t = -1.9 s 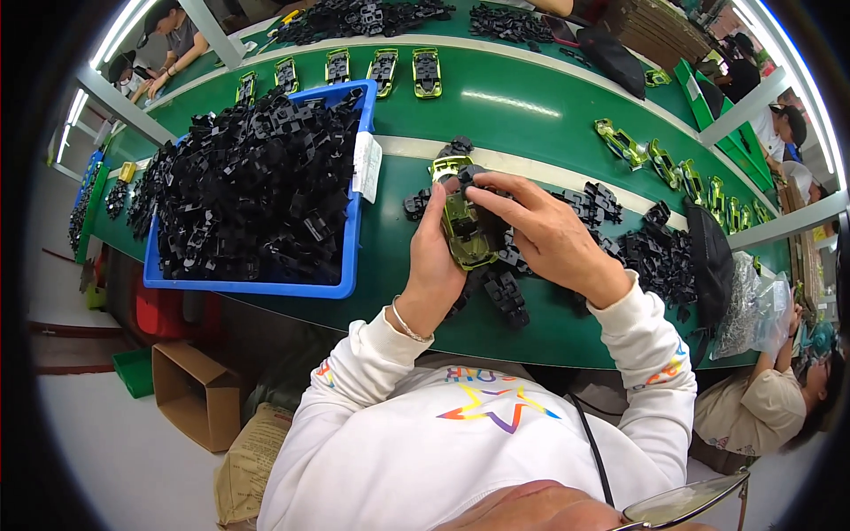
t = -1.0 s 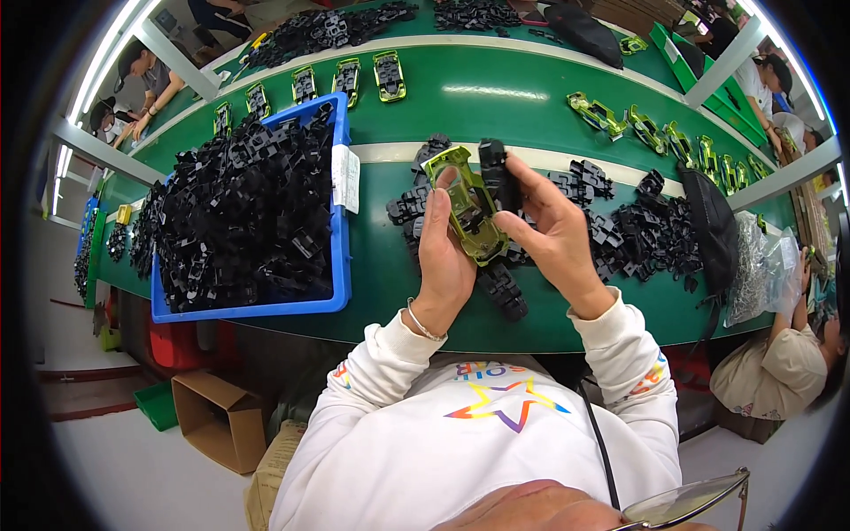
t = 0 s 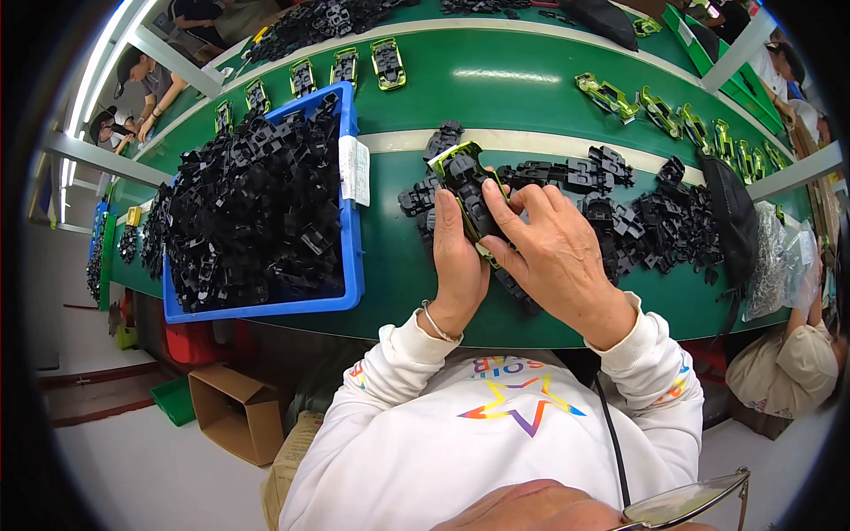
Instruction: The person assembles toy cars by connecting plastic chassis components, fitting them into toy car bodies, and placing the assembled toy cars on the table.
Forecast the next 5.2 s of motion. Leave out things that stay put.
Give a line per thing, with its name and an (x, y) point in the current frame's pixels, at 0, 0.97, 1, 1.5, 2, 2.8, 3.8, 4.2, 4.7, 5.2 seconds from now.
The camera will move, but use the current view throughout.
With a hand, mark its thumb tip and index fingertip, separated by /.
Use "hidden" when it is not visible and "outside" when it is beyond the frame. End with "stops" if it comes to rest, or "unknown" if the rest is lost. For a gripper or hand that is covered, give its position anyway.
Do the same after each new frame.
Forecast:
green toy car body: (471, 202) (505, 216) (508, 215) (518, 222) (487, 204) (404, 53) (395, 59) stops
black plastic chassis: (473, 192) (501, 203) (504, 201) (515, 205) (482, 189) (404, 50) (395, 56) stops
green toy car body: (606, 98) (606, 98) (606, 98) (606, 98) (606, 98) (606, 98) (527, 76) (383, 190) (351, 200) (315, 213)
black plastic chassis: hidden hidden hidden hidden hidden hidden (464, 49) (464, 49) (481, 135) (479, 117)
left hand: (436, 192)/(482, 178) (486, 200)/(488, 177) (487, 199)/(489, 177) (488, 200)/(488, 176) (478, 183)/(474, 153) (422, 176)/(397, 147) (436, 177)/(446, 161) (431, 183)/(484, 184) (379, 193)/(408, 173) (364, 195)/(399, 170)
right hand: (492, 244)/(494, 189) (516, 253)/(507, 200) (518, 252)/(509, 199) (516, 241)/(511, 202) (493, 209)/(491, 222) (436, 64)/(446, 62) (584, 131)/(576, 90) (517, 205)/(455, 171) (483, 144)/(492, 116) (488, 141)/(498, 103)

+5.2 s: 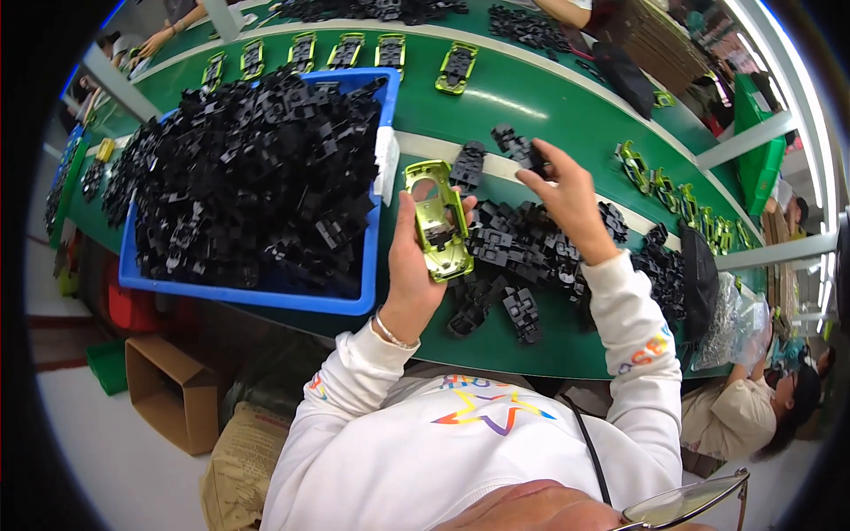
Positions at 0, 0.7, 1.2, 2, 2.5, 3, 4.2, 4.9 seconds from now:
green toy car body: (438, 220) (503, 237) (501, 240) (502, 231) (516, 231) (505, 211) (469, 71) (469, 71)
black plastic chassis: (519, 150) (514, 229) (510, 232) (505, 220) (522, 222) (507, 197) (470, 68) (470, 68)
green toy car body: (632, 166) (632, 166) (632, 166) (632, 166) (632, 166) (632, 166) (632, 166) (463, 201)
left hand: (398, 196)/(435, 179) (452, 210)/(505, 199) (460, 214)/(506, 202) (490, 212)/(489, 178) (510, 227)/(501, 191) (506, 218)/(477, 162) (467, 211)/(454, 177) (469, 205)/(474, 185)
right hand: (521, 175)/(537, 141) (509, 269)/(534, 215) (505, 274)/(521, 223) (508, 239)/(490, 239) (523, 229)/(511, 247) (510, 217)/(503, 238) (518, 104)/(539, 92) (483, 175)/(479, 144)

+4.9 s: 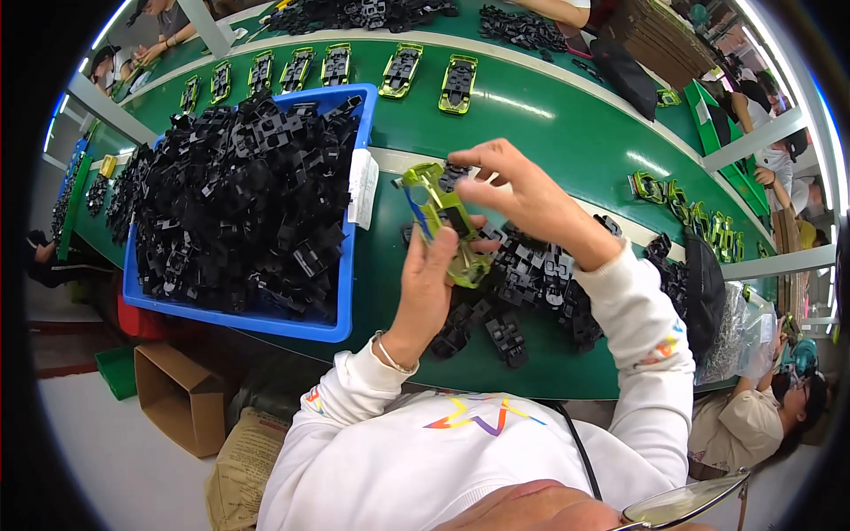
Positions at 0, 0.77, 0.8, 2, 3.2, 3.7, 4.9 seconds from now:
green toy car body: (445, 223) (413, 244) (416, 243) (449, 257) (475, 255) (480, 127) (460, 86)
black plastic chassis: (454, 174) (497, 172) (500, 170) (456, 253) (475, 241) (477, 121) (460, 83)
green toy car body: (647, 189) (647, 189) (647, 189) (647, 189) (647, 189) (647, 189) (628, 178)
left hand: (445, 231)/(455, 207) (364, 228)/(416, 212) (367, 228)/(417, 211) (415, 246)/(468, 221) (480, 252)/(475, 211) (447, 228)/(416, 184) (467, 241)/(475, 217)
right hand: (462, 197)/(461, 161) (490, 192)/(505, 156) (492, 190)/(507, 156) (464, 302)/(480, 241) (488, 260)/(485, 279) (490, 123)/(482, 136) (627, 196)/(625, 157)

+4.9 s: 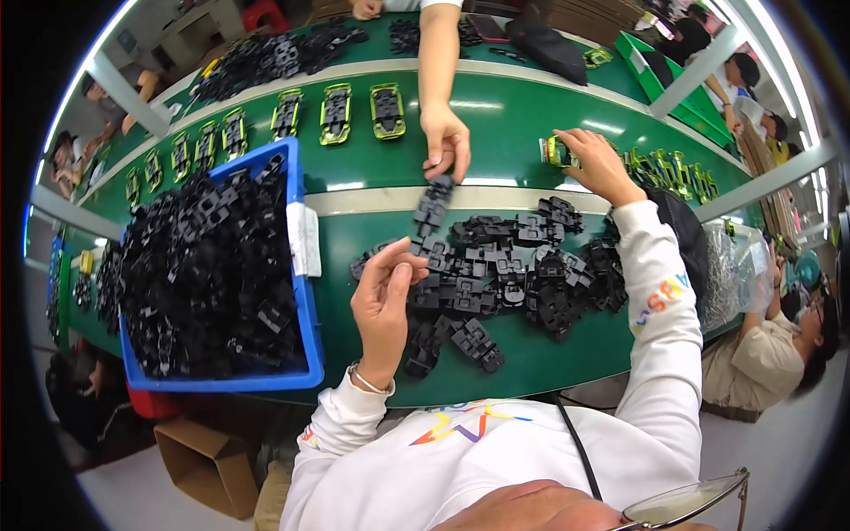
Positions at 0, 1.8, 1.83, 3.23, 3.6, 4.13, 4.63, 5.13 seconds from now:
green toy car body: (560, 151) (351, 312) (351, 313) (373, 325) (388, 330) (368, 341) (383, 335) (399, 341)
black plastic chassis: (433, 204) (409, 222) (410, 221) (392, 285) (404, 292) (378, 302) (387, 299) (393, 303)
left hand: (402, 269)/(404, 242) (318, 291)/(353, 260) (318, 293)/(353, 262) (339, 288)/(382, 262) (349, 290)/(395, 264) (337, 295)/(388, 260) (354, 295)/(399, 263) (397, 295)/(398, 268)
right hand: (570, 168)/(556, 130) (425, 200)/(406, 193) (420, 197)/(405, 188) (419, 294)/(406, 254) (441, 320)/(429, 263) (408, 339)/(404, 281) (422, 336)/(410, 284) (429, 331)/(421, 287)

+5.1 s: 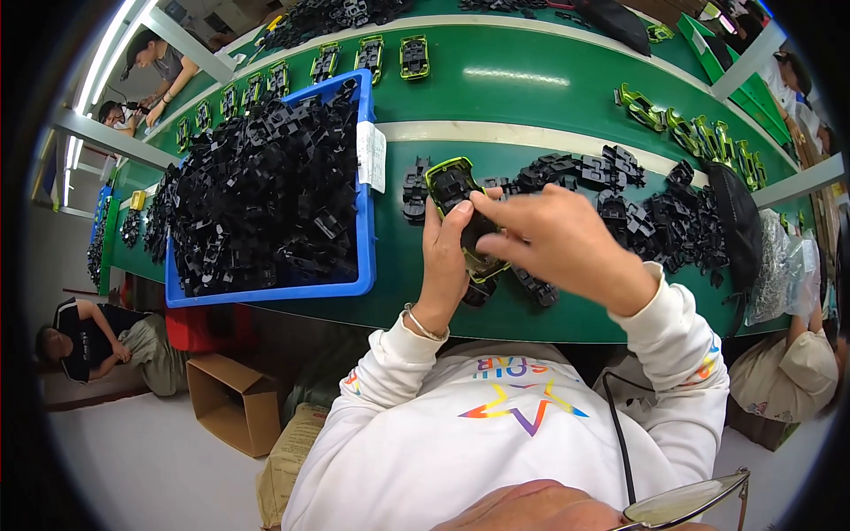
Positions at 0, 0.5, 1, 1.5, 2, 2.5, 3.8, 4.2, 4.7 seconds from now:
green toy car body: (465, 218) (476, 227) (463, 212) (460, 195) (433, 180) (458, 82) (412, 57) stops
black plastic chassis: (460, 202) (473, 208) (457, 197) (454, 181) (421, 166) (452, 76) (409, 55) stops
green toy car body: (640, 108) (640, 108) (640, 108) (640, 108) (640, 108) (640, 108) (521, 64) (342, 195) (312, 232)
left hand: (463, 202)/(466, 182) (478, 212)/(473, 181) (468, 199)/(467, 171) (459, 182)/(456, 156) (464, 202)/(447, 155) (450, 189)/(435, 153) (485, 182)/(456, 142) (406, 184)/(419, 159) (379, 205)/(408, 177)
right hand: (491, 236)/(488, 193) (473, 179)/(464, 174) (480, 164)/(478, 138) (472, 203)/(475, 211) (475, 199)/(471, 202) (478, 89)/(481, 104) (537, 104)/(538, 78) (498, 158)/(488, 130) (514, 134)/(479, 120)

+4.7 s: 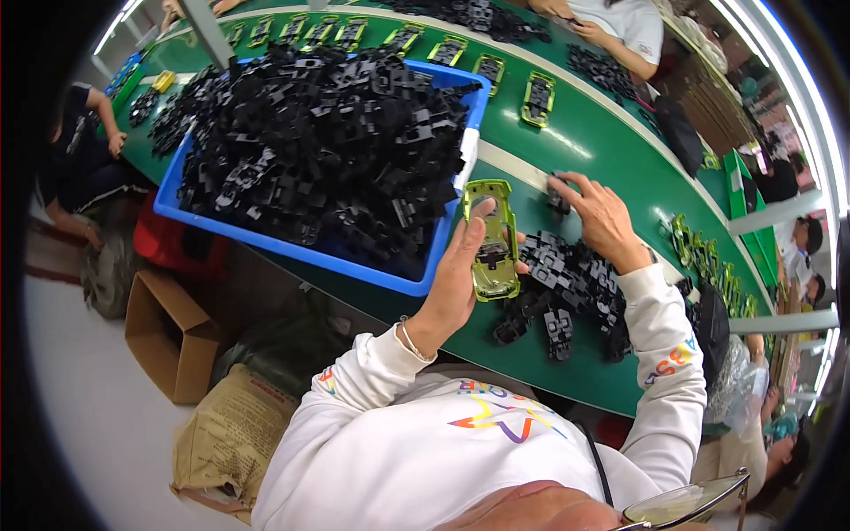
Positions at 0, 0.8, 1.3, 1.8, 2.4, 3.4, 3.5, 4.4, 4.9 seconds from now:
green toy car body: (490, 240) (509, 226) (525, 225) (523, 235) (543, 238) (533, 237) (535, 237) (548, 241) (551, 262)
black plastic chassis: (559, 198) (545, 227) (530, 221) (527, 229) (544, 229) (554, 231) (555, 230) (551, 227) (553, 242)
left hand: (470, 220)/(496, 205) (474, 212)/(505, 191) (496, 220)/(533, 209) (498, 229)/(530, 217) (547, 248)/(545, 225) (516, 225)/(539, 217) (516, 224)/(538, 218) (539, 238)/(544, 233) (552, 247)/(554, 231)
right hand: (582, 206)/(561, 180) (554, 257)/(563, 209) (533, 268)/(561, 219) (548, 278)/(558, 232) (564, 287)/(574, 243) (560, 289)/(576, 245) (559, 289)/(573, 246) (556, 295)/(563, 252) (563, 260)/(555, 242)

